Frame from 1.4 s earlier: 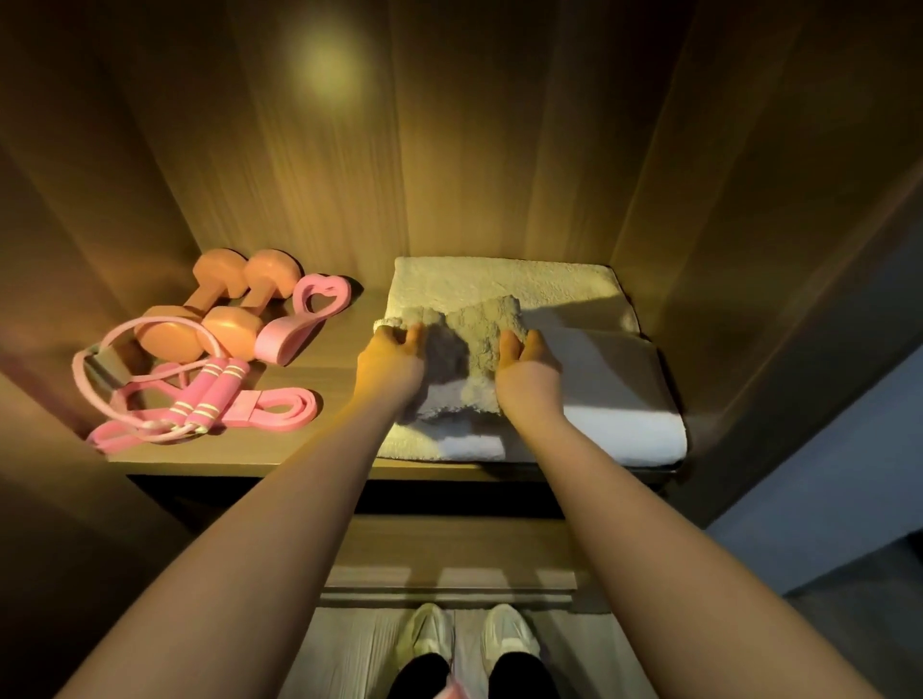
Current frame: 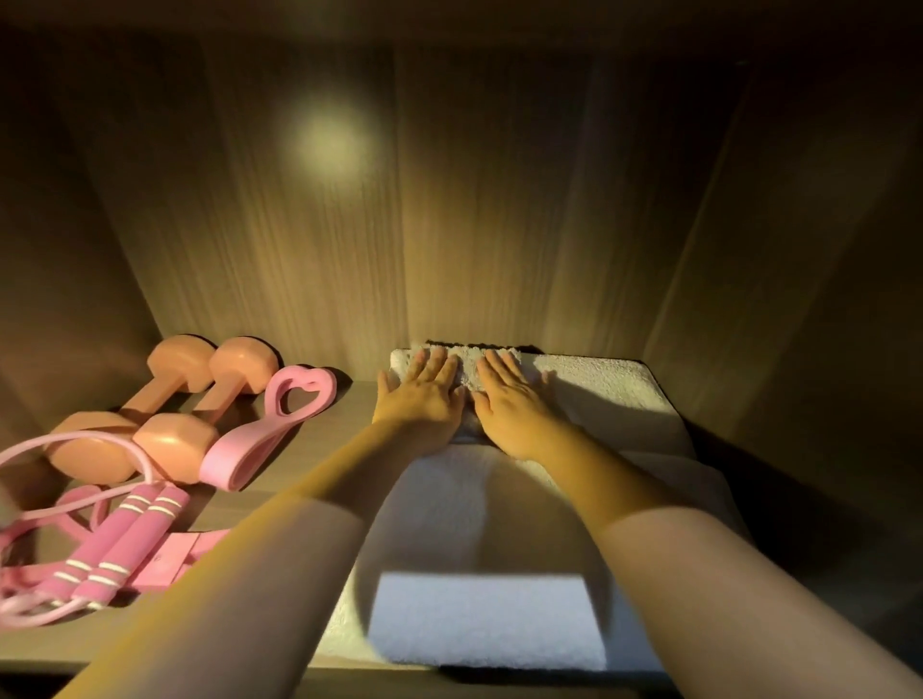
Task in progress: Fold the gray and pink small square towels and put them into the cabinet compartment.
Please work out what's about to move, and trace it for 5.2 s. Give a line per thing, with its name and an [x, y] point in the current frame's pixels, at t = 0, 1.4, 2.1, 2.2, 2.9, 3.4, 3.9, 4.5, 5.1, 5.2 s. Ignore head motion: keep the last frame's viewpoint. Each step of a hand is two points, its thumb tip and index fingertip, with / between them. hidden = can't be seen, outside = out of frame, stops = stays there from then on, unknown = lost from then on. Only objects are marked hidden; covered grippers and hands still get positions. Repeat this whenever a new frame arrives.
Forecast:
gray textured square towel: hidden hidden hidden hidden hidden outside [545, 633] [529, 579] stops

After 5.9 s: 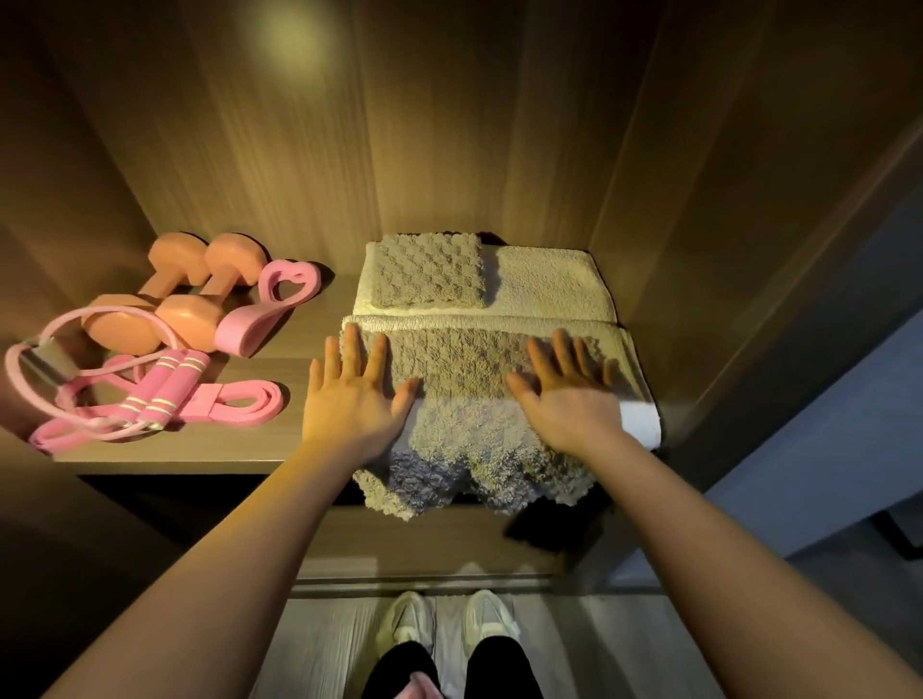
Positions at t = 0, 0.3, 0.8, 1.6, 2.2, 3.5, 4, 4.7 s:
gray textured square towel: [470, 411] [474, 407] [474, 403] [476, 448] [477, 397] [471, 372] [464, 400] [478, 367]
left hand: [415, 375]/[378, 328] [381, 375]/[350, 340] [371, 499]/[344, 476] [318, 561]/[326, 538] [328, 359]/[333, 385] [337, 319]/[328, 318] [259, 324]/[276, 333] [359, 306]/[350, 311]
right hand: [510, 372]/[531, 333] [573, 367]/[601, 359] [567, 503]/[591, 475] [628, 554]/[610, 522] [617, 366]/[629, 397] [596, 336]/[605, 336] [647, 356]/[638, 378] [594, 317]/[595, 334]

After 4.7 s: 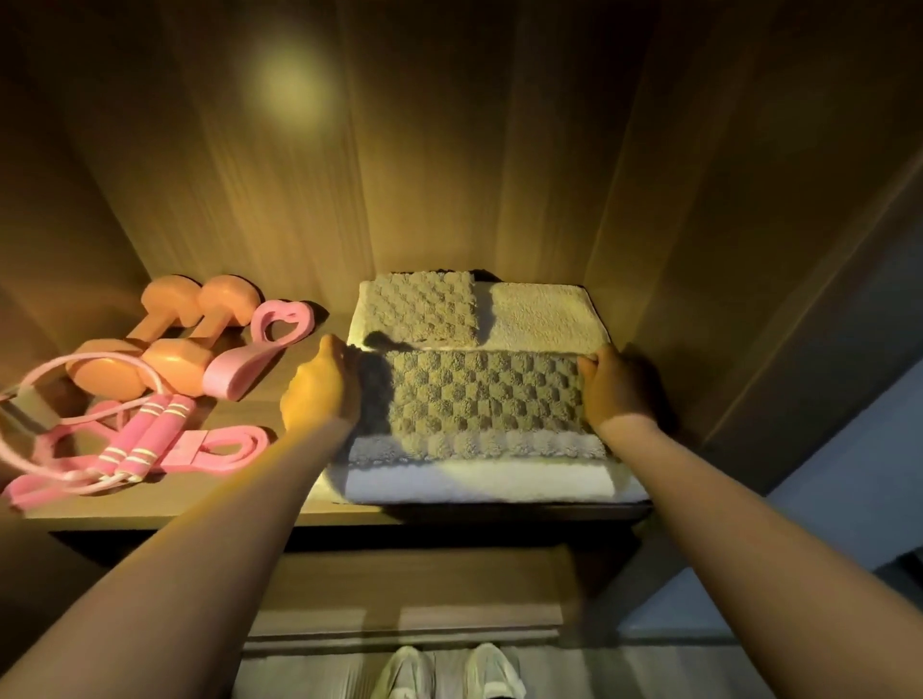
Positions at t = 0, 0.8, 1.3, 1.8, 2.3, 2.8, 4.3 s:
gray textured square towel: [473, 406] [468, 410] [473, 408] [470, 409] [458, 405] [476, 406] [397, 393]
left hand: [348, 347]/[340, 352] [428, 399]/[410, 350] [419, 401]/[399, 351] [418, 405]/[401, 354] [356, 412]/[329, 393] [506, 411]/[481, 371] [369, 370]/[382, 378]
right hand: [590, 354]/[591, 371] [591, 353]/[578, 384] [429, 403]/[427, 361] [503, 401]/[526, 359] [484, 402]/[498, 349] [592, 419]/[604, 426] [431, 441]/[422, 383]

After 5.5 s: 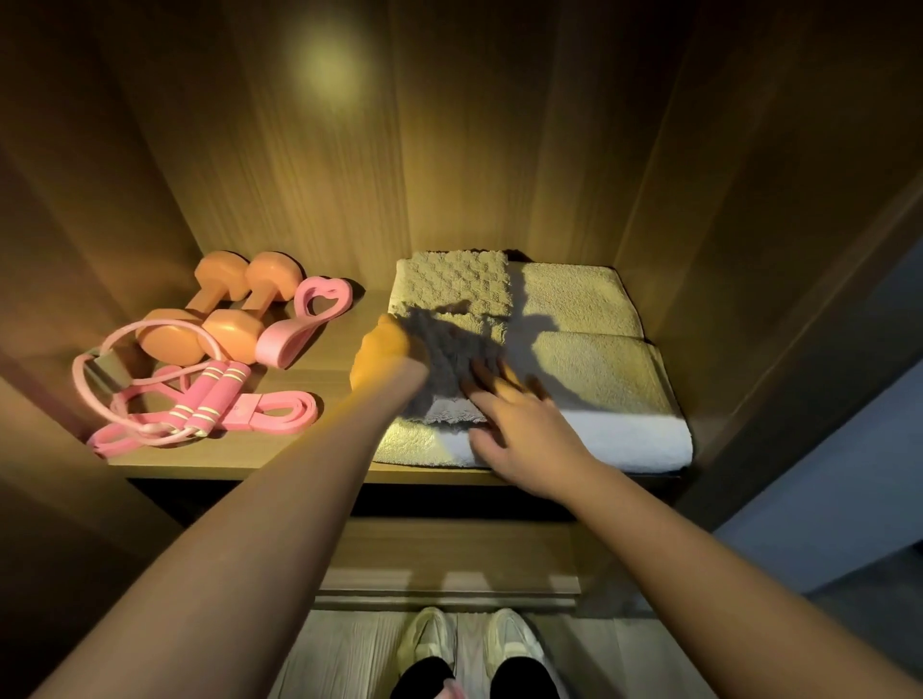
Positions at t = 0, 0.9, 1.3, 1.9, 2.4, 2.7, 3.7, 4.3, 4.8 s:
gray textured square towel: [446, 368] outside outside outside [444, 688] [458, 688] outside [470, 617] [477, 499]
left hand: [409, 357]/[395, 336] outside/[395, 682] unknown
right hand: [472, 420]/[462, 379] outside outside outside outside outside/[543, 686] [558, 688]/[520, 672] [511, 553]/[461, 587] [528, 456]/[514, 454]

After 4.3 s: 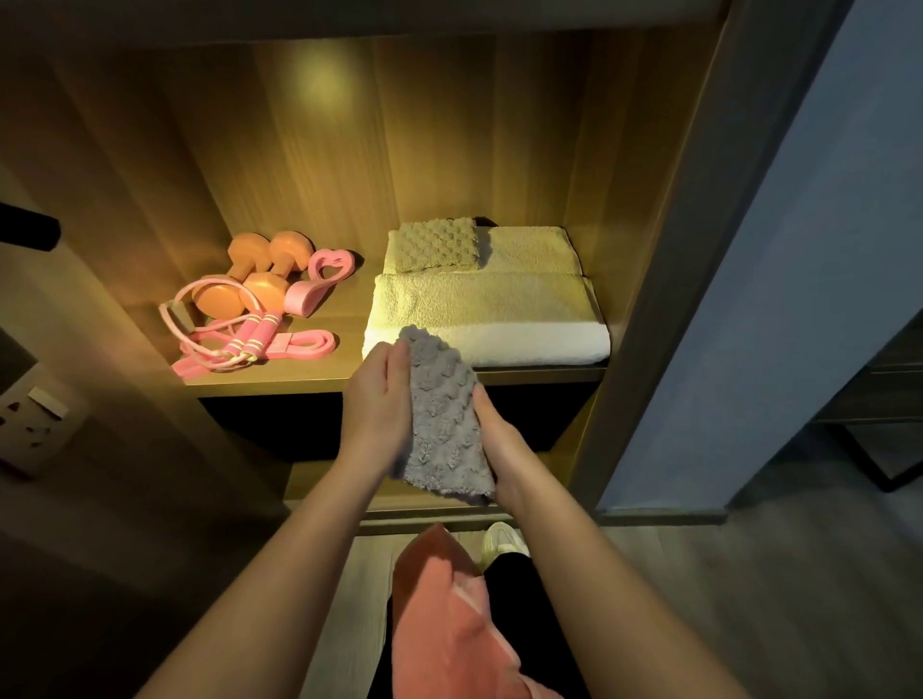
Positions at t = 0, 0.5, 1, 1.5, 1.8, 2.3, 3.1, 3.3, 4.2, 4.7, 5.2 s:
gray textured square towel: [441, 418] [446, 361] [444, 271] [437, 221] [438, 242] [439, 245] [438, 236] stops
pink towel: [451, 627] [451, 627] [451, 627] [451, 627] [451, 627] [451, 627] [451, 627] [451, 627] outside [487, 692] [485, 676]
left hand: [394, 336]/[408, 367] [398, 336]/[408, 353] [433, 278]/[406, 266] [397, 207]/[406, 215] [398, 236]/[396, 237] [430, 243]/[423, 224] [430, 336]/[413, 298] [434, 456]/[422, 410] [432, 607]/[419, 564] [409, 605]/[410, 597] [451, 550]/[469, 541]
right hand: [467, 385]/[439, 417] [475, 327]/[469, 332] [474, 243]/[485, 247] [472, 201]/[480, 198] [473, 228]/[481, 228] [446, 244]/[450, 223] [473, 328]/[482, 283] [489, 449]/[495, 392] [502, 654]/[494, 659] [533, 641]/[524, 633] [480, 558]/[482, 566]

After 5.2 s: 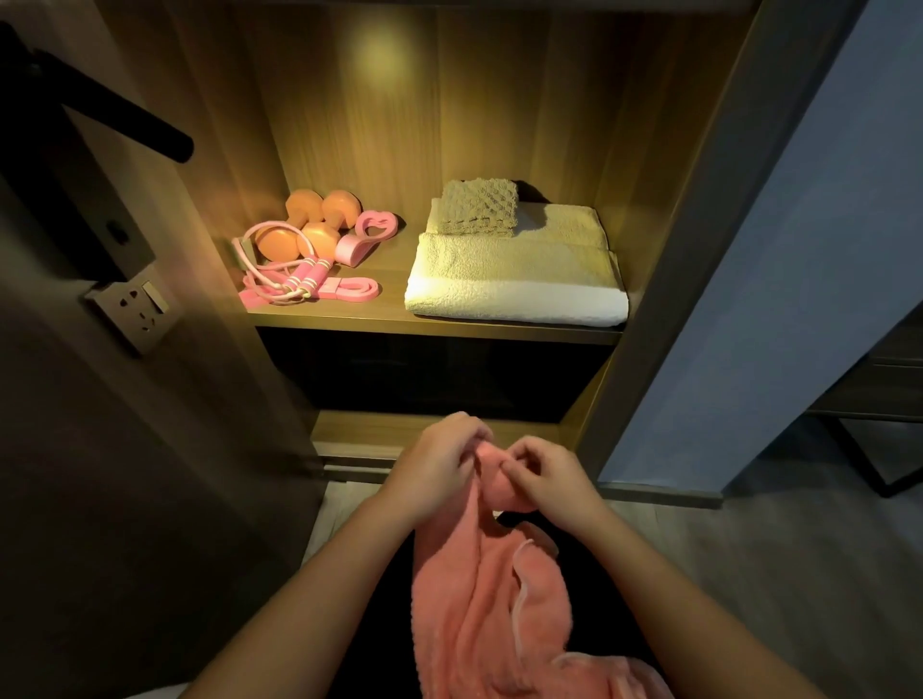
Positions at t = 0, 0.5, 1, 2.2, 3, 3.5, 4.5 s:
pink towel: [487, 591] [478, 516] [495, 403] [521, 99] [514, 214] [496, 462] [500, 600]
left hand: [476, 453]/[493, 445] [479, 367]/[465, 370] [373, 181]/[364, 199] outside outside [124, 150]/[195, 201] [417, 493]/[423, 503]
right hand: [500, 462]/[502, 468] [530, 366]/[513, 363] [633, 175]/[634, 185] outside outside outside [560, 486]/[558, 499]

